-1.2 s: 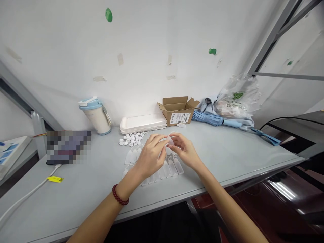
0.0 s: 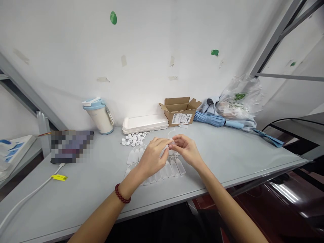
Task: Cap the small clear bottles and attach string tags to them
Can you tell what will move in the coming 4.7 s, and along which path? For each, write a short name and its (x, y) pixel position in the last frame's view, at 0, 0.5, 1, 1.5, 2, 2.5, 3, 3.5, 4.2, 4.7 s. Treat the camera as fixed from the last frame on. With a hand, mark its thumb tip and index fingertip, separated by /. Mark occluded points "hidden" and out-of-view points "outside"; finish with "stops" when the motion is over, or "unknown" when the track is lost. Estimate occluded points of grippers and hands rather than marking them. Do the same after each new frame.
small clear dropper bottle: (172, 144) (173, 145) (181, 155) (190, 171) (186, 168) stops
small clear dropper bottle: (184, 126) (184, 126) (184, 126) (184, 126) (184, 126) (184, 126) (184, 126) (182, 125) (179, 128) (171, 128)
left hand: (167, 148)/(175, 143) (176, 155)/(177, 142) (182, 164)/(185, 148) (192, 178)/(193, 163) (189, 173)/(186, 164) (188, 174)/(187, 162) (153, 140)/(155, 138) (143, 138)/(150, 136) (142, 141)/(149, 141) (144, 139)/(150, 139)
right hand: (170, 146)/(172, 141) (170, 146)/(173, 144) (180, 151)/(183, 152) (191, 163)/(197, 170) (187, 163)/(191, 169) (190, 165)/(191, 169) (189, 151)/(188, 154) (185, 126)/(183, 123) (184, 130)/(180, 127) (174, 131)/(170, 128)

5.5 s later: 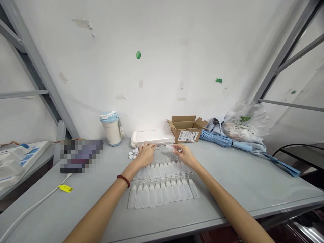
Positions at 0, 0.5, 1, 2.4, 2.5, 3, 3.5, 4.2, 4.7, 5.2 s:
small clear dropper bottle: (171, 148) (165, 151) (165, 151) (168, 151) (169, 150) (167, 153) (177, 152) (181, 157) (171, 162) (171, 161)
small white bottle cap: hidden hidden hidden hidden hidden hidden (142, 150) (154, 154) (165, 157) (166, 158)
left hand: (150, 154)/(158, 150) (160, 158)/(165, 148) (162, 158)/(165, 150) (166, 159)/(170, 144) (167, 159)/(171, 144) (164, 151)/(166, 157) (144, 150)/(146, 153) (154, 151)/(155, 155) (165, 153)/(164, 158) (168, 158)/(169, 159)
right hand: (174, 150)/(171, 148) (170, 153)/(167, 150) (171, 153)/(168, 151) (169, 154)/(168, 147) (170, 153)/(169, 147) (167, 156)/(165, 151) (175, 153)/(174, 147) (179, 160)/(178, 153) (173, 165)/(170, 161) (173, 163)/(173, 161)

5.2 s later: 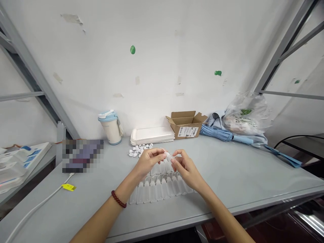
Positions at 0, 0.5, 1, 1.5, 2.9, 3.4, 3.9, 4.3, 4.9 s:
small white bottle cap: (166, 155) (167, 157) (169, 157) (168, 159) (166, 159) (167, 159) (166, 159) (168, 162) (169, 164)
left hand: (167, 154)/(168, 156) (169, 154)/(167, 161) (171, 158)/(171, 158) (171, 161)/(172, 160) (171, 157)/(167, 162) (170, 155)/(167, 169) (172, 160)/(168, 167) (171, 156)/(168, 171) (175, 167)/(170, 171)
right hand: (173, 159)/(173, 158) (175, 156)/(176, 157) (177, 153)/(178, 156) (177, 153)/(178, 157) (176, 156)/(174, 155) (175, 157)/(172, 155) (177, 155)/(174, 158) (178, 155)/(175, 159) (177, 154)/(184, 168)

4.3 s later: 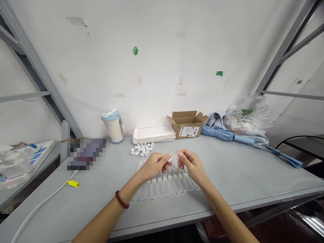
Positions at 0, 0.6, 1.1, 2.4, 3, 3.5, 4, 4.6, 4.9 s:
small clear dropper bottle: (174, 158) (176, 159) (181, 132) (183, 142) stops
small clear dropper bottle: hidden hidden (186, 161) (186, 161) (186, 158) (172, 150) (170, 152) (169, 155) (168, 155)
small white bottle cap: (169, 160) (170, 162) (176, 131) (179, 142) stops
small white bottle cap: hidden hidden hidden (144, 153) (152, 151) (163, 156) stops
left hand: (172, 154)/(169, 169) (176, 165)/(171, 169) (140, 151)/(144, 152) (143, 155)/(145, 155) (153, 153)/(154, 151) (164, 156)/(165, 154) (167, 152)/(163, 157) (168, 153)/(163, 160) (166, 154)/(164, 157)
right hand: (179, 153)/(176, 157) (178, 153)/(185, 166) (183, 131)/(184, 134) (187, 150)/(193, 153) (185, 156)/(192, 159) (171, 151)/(173, 149) (169, 152)/(170, 151) (173, 152)/(169, 156) (169, 154)/(166, 154)

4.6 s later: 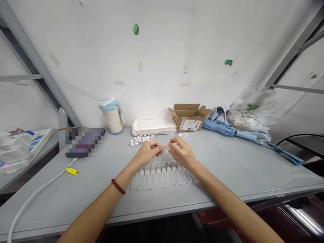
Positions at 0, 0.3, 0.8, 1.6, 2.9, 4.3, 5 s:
small clear dropper bottle: (169, 146) (168, 146) (169, 145) (168, 147) (168, 145) (169, 144) (182, 135)
small white bottle cap: (163, 146) (160, 147) (163, 144) (162, 146) (164, 144) (163, 144) (179, 135)
left hand: (168, 145)/(162, 151) (166, 145)/(163, 148) (165, 141)/(162, 150) (163, 144)/(163, 149) (164, 144)/(164, 147) (164, 145)/(162, 151) (147, 143)/(151, 143)
right hand: (173, 144)/(169, 148) (169, 145)/(166, 146) (168, 145)/(165, 143) (166, 148)/(165, 145) (167, 146)/(167, 146) (169, 143)/(167, 146) (184, 136)/(182, 135)

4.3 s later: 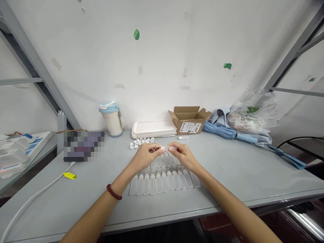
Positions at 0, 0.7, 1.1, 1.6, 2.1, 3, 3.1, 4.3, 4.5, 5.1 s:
small clear dropper bottle: (169, 148) (182, 139) (183, 141) stops
small clear dropper bottle: hidden (181, 158) (181, 158) (181, 158) (181, 158) (181, 158) (181, 158) (172, 145) (171, 146) (168, 149)
small white bottle cap: (163, 148) (179, 139) (179, 141) (180, 141) stops
small white bottle cap: hidden hidden hidden (150, 148) (150, 148) (150, 143) (151, 142) (160, 147) (160, 144) (161, 148)
left hand: (164, 149)/(162, 155) (147, 147)/(150, 147) (146, 147)/(153, 147) (150, 148)/(154, 147) (150, 148)/(153, 148) (150, 143)/(151, 142) (151, 141)/(150, 142) (162, 146)/(162, 146) (162, 144)/(162, 142) (163, 145)/(162, 148)
right hand: (169, 147)/(167, 150) (184, 140)/(182, 138) (184, 142)/(181, 139) (185, 142)/(182, 139) (186, 141)/(183, 139) (184, 142)/(182, 143) (184, 143)/(184, 147) (169, 147)/(173, 147) (169, 149)/(171, 147) (168, 152)/(168, 149)

